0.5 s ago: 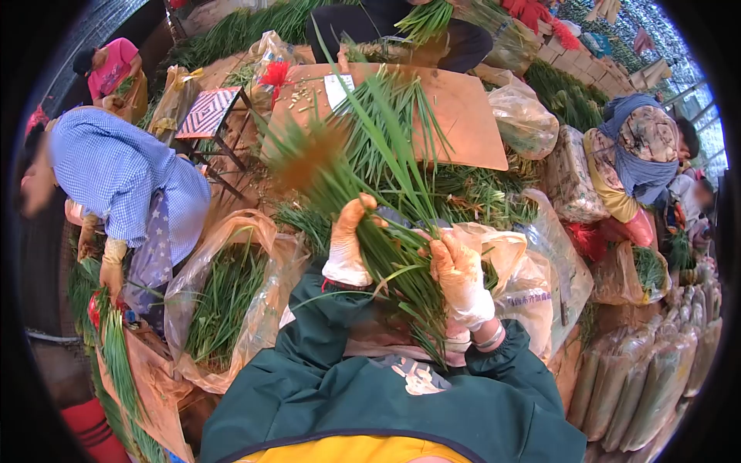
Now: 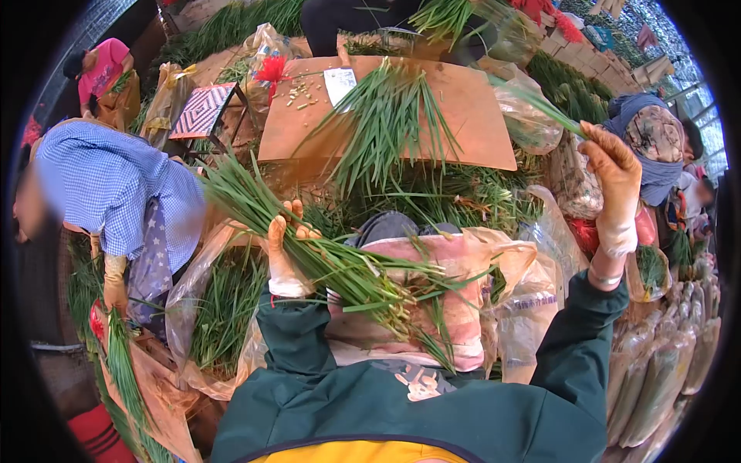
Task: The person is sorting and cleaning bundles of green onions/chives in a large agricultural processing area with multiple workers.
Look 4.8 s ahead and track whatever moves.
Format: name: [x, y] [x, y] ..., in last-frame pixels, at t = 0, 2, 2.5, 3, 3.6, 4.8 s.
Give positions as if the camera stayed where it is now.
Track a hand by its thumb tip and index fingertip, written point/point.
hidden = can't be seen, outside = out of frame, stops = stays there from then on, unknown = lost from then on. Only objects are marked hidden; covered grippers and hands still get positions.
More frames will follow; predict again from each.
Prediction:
large bunch of green chives: [318, 252] [396, 294] [390, 289] [383, 284] [394, 295] [367, 282]
small handful of chives: hidden hidden hidden hidden [442, 295] [418, 142]
left hand: [278, 221]/[286, 204] [322, 274]/[352, 247] [325, 277]/[351, 248] [317, 275]/[342, 248] [338, 260]/[350, 247] [308, 260]/[317, 250]
right hand: [589, 144]/[585, 128] [451, 320]/[466, 313] [446, 300]/[445, 296] [429, 307]/[437, 290] [494, 327]/[490, 304] [499, 186]/[492, 178]

